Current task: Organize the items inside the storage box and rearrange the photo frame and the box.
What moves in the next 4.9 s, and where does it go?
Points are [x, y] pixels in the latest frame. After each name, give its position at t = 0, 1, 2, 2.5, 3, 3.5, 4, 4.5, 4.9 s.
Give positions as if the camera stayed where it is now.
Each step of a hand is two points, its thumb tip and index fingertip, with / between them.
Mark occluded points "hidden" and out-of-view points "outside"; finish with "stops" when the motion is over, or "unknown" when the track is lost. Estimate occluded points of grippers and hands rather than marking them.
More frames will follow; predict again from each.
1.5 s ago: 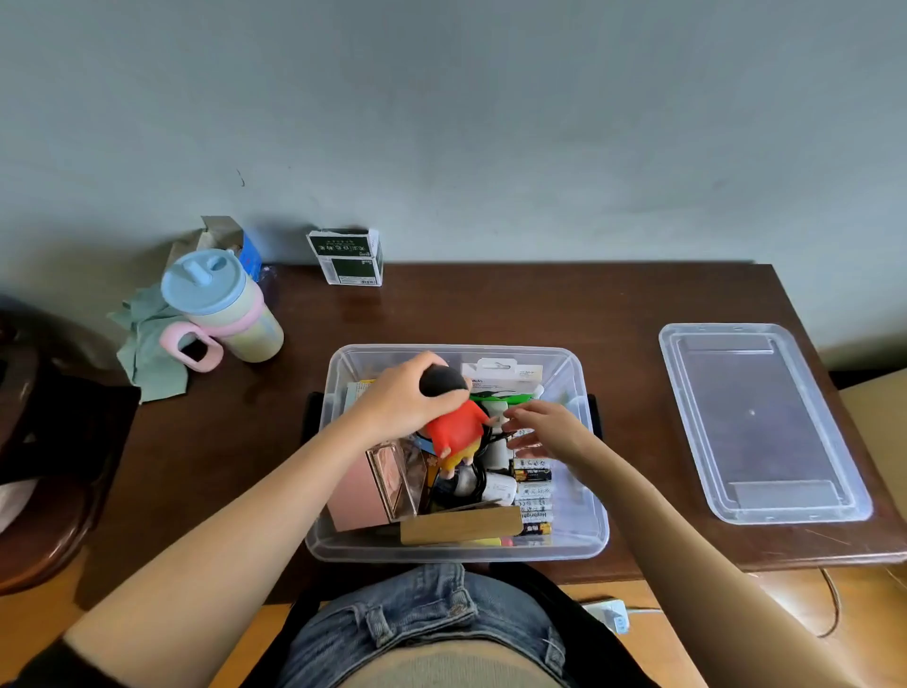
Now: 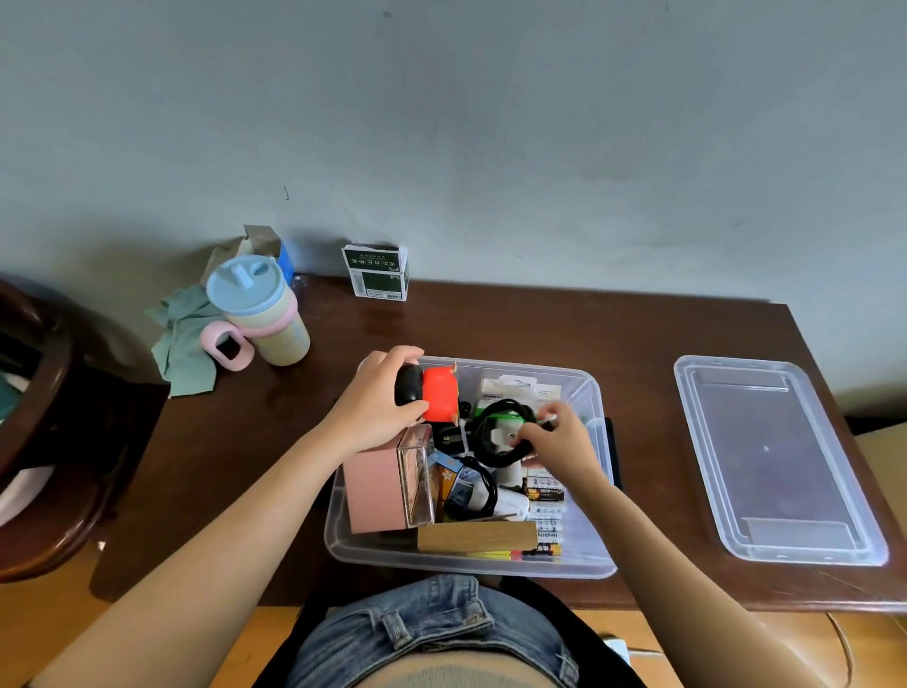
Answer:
cartoon figurine with red shirt: [432, 393] [387, 352] [371, 350] [358, 355] [410, 379] [422, 410] [413, 415] stops
coiled black cable: [500, 431] [546, 534] stops
light blue Q88 box: hidden [386, 412] [396, 408] [402, 406] [520, 418] [540, 408] [471, 365] [436, 373] [425, 362]
white handheld mini fan: [507, 461] [507, 461] [507, 461] [507, 461] [507, 461] [507, 461] [507, 461] [498, 442] [499, 434]
left hand: [423, 405]/[422, 351] [353, 344]/[367, 331] [339, 354]/[356, 337] [329, 351]/[338, 339] [396, 362]/[394, 338] [413, 385]/[413, 358] [466, 355]/[441, 321] [440, 370]/[413, 332] [428, 363]/[404, 328]
right hand: [523, 432]/[532, 420] [479, 413]/[465, 428] [363, 409]/[412, 385] [399, 399]/[425, 396] [553, 396]/[548, 404] [575, 405]/[549, 413] [555, 401]/[536, 407] [506, 445]/[496, 429] [505, 437]/[511, 441]

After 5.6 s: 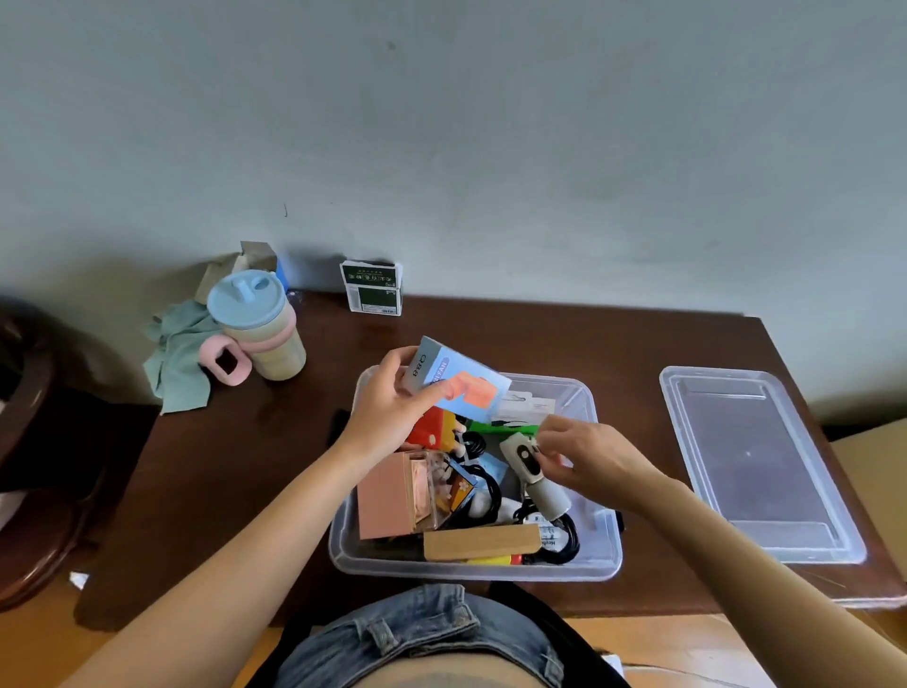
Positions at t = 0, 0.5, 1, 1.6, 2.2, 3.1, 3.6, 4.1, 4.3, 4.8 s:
light blue Q88 box: [456, 380] [501, 417] [503, 413] [504, 430] [515, 438] [510, 436] stops
white handheld mini fan: [534, 475] [532, 521] [532, 521] [532, 521] [532, 521] [532, 521] [532, 521] [513, 509] [526, 485] [530, 463]
left hand: [461, 381]/[433, 351] [497, 429]/[504, 386] [502, 423]/[503, 383] [488, 437]/[490, 405] [490, 444]/[496, 420] [486, 440]/[494, 401] [488, 447]/[490, 404] [425, 410]/[432, 396] [411, 408]/[418, 397] [402, 419]/[407, 407]
right hand: [536, 452]/[559, 467] [515, 465]/[521, 477] [485, 479]/[479, 465] [468, 487]/[469, 500] [469, 483]/[469, 492] [469, 491]/[466, 498] [505, 513]/[500, 495] [503, 536]/[502, 520] [504, 503]/[503, 489] [528, 486]/[520, 459]

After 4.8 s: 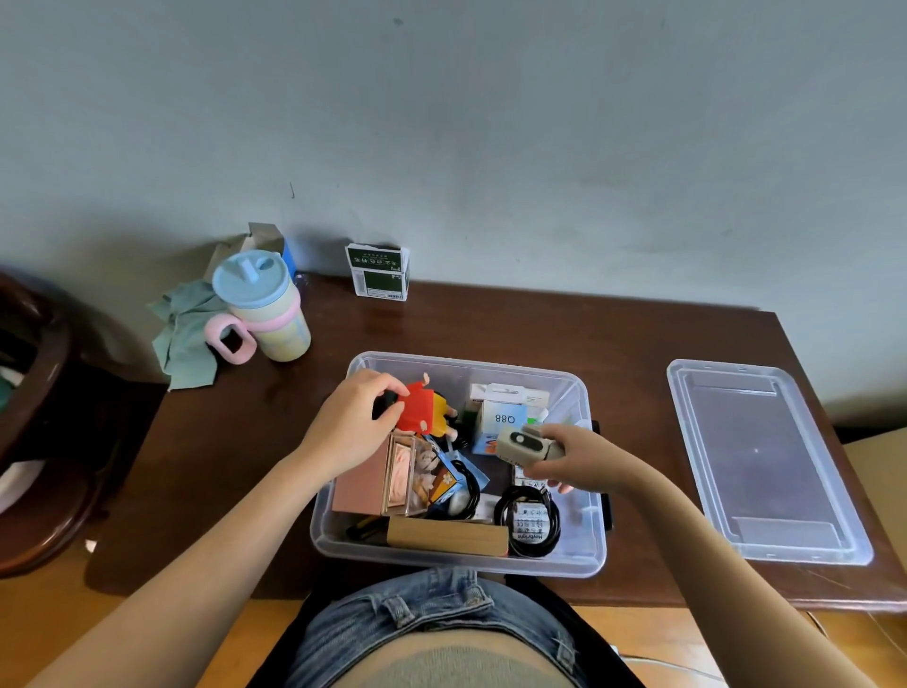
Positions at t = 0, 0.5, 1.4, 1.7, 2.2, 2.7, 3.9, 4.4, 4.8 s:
white handheld mini fan: [526, 448] [500, 466] [498, 457] stops
wooden photo frame: [448, 536] [448, 536] [448, 536] [448, 536] [448, 536] [449, 535] [459, 495] [458, 461] [426, 397]
left hand: [401, 402]/[407, 390] [388, 406]/[399, 399] [359, 391]/[367, 375] [359, 389]/[362, 366] [426, 409]/[442, 410] [467, 441]/[479, 442] [473, 506]/[493, 442] [451, 438]/[447, 376] [384, 373]/[410, 367]
right hand: [525, 472]/[519, 446] [503, 469]/[530, 474] [383, 422]/[427, 379] [394, 402]/[421, 395] [489, 491]/[484, 487] [491, 552]/[480, 521] [471, 484]/[470, 462] [530, 485]/[533, 469] [540, 478]/[533, 476]

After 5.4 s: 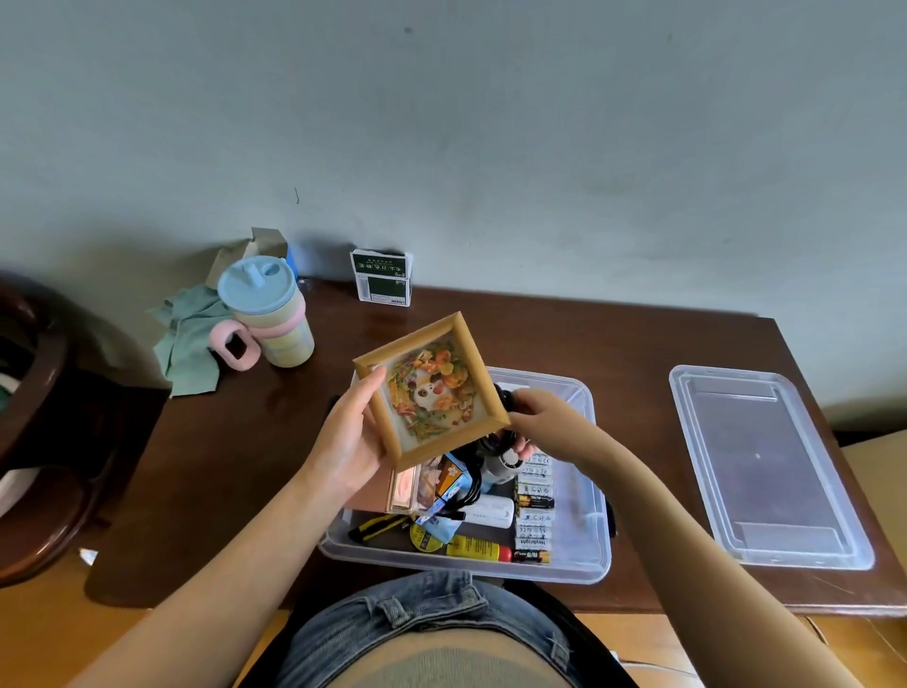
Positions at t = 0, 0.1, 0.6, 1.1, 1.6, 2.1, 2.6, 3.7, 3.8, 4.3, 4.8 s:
coiled black cable: [499, 426] [486, 436] hidden hidden hidden hidden hidden hidden hidden [461, 430] [461, 430]
wooden photo frame: [431, 390] [429, 386] [456, 389] [442, 420] [440, 424] [439, 421] [462, 427] [469, 438] [476, 452] [471, 497] [490, 526]
yellow glue bottle with red cap: [476, 548] [476, 548] [476, 548] [476, 548] [472, 546] [443, 531] [405, 526] stops
left hand: [385, 366]/[405, 357] [384, 368]/[408, 357] [418, 374]/[432, 356] [424, 405]/[426, 397] [420, 402]/[424, 389] [419, 398]/[423, 383] [448, 404]/[448, 386] [471, 413]/[469, 393] [483, 434]/[481, 411] [496, 486]/[489, 468] [491, 515]/[508, 501]
right hand: [503, 421]/[497, 427] [497, 415]/[486, 413] [486, 383]/[474, 388] [512, 473]/[498, 497] [473, 548]/[500, 550] [462, 541]/[461, 528] [514, 493]/[497, 506] [481, 544]/[462, 551] [504, 539]/[488, 552] [553, 505]/[539, 516] [558, 498]/[552, 508]

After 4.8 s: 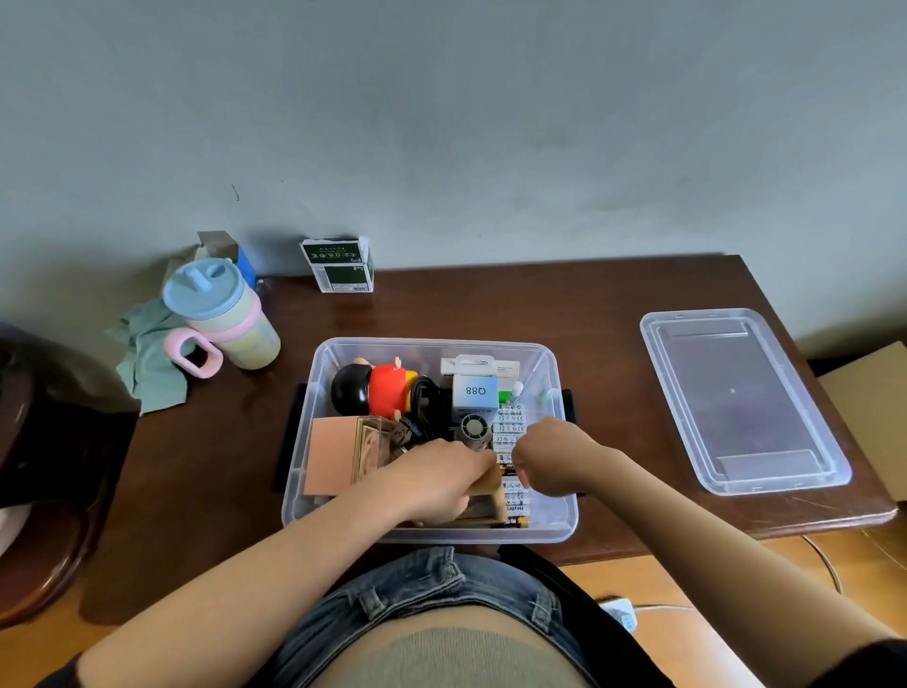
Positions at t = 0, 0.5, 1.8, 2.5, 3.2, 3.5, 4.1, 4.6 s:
wooden photo frame: [471, 494] [469, 497] [484, 504] [489, 505] [461, 518] stops
pink box with clear lid: [349, 454] [349, 454] [349, 454] [349, 454] [330, 439] [340, 443] [324, 454] [327, 455]
left hand: [467, 482]/[483, 467] [456, 476]/[476, 463] [460, 488]/[476, 478] [464, 490]/[477, 485] [416, 447]/[418, 437] [372, 441]/[369, 412] [309, 426]/[325, 404] [301, 436]/[323, 403]
right hand: [533, 457]/[531, 469] [524, 507]/[502, 495] [499, 503]/[493, 511] [495, 476]/[487, 488] [448, 484]/[450, 495] [406, 497]/[423, 506] [414, 493]/[419, 510] [410, 499]/[415, 496]

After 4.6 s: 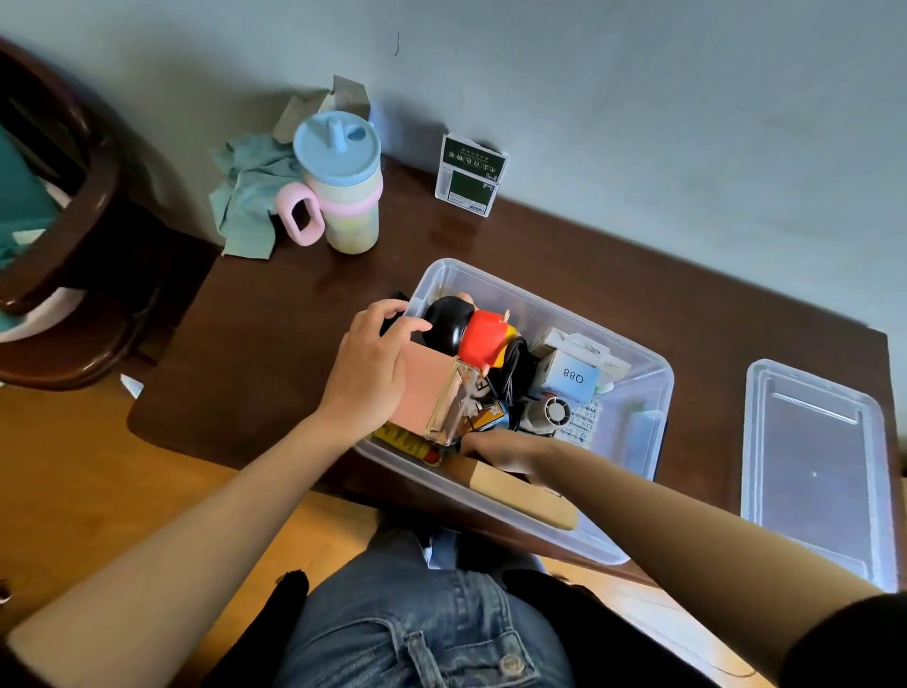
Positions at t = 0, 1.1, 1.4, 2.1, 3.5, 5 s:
pink box with clear lid: [429, 392] [434, 393] [436, 391] [442, 392] [513, 415] [513, 415]
small white rectangular case: hidden hidden hidden hidden [520, 455] [476, 323]
left hand: [388, 350]/[420, 324] [391, 350]/[419, 326] [395, 347]/[417, 326] [398, 344]/[417, 326] [524, 484]/[511, 465] [492, 348]/[487, 317]
right hand: [466, 451]/[477, 453] [455, 465]/[451, 456] [456, 455]/[446, 446] [469, 471]/[458, 457] [524, 461]/[541, 463] [552, 418]/[552, 396]

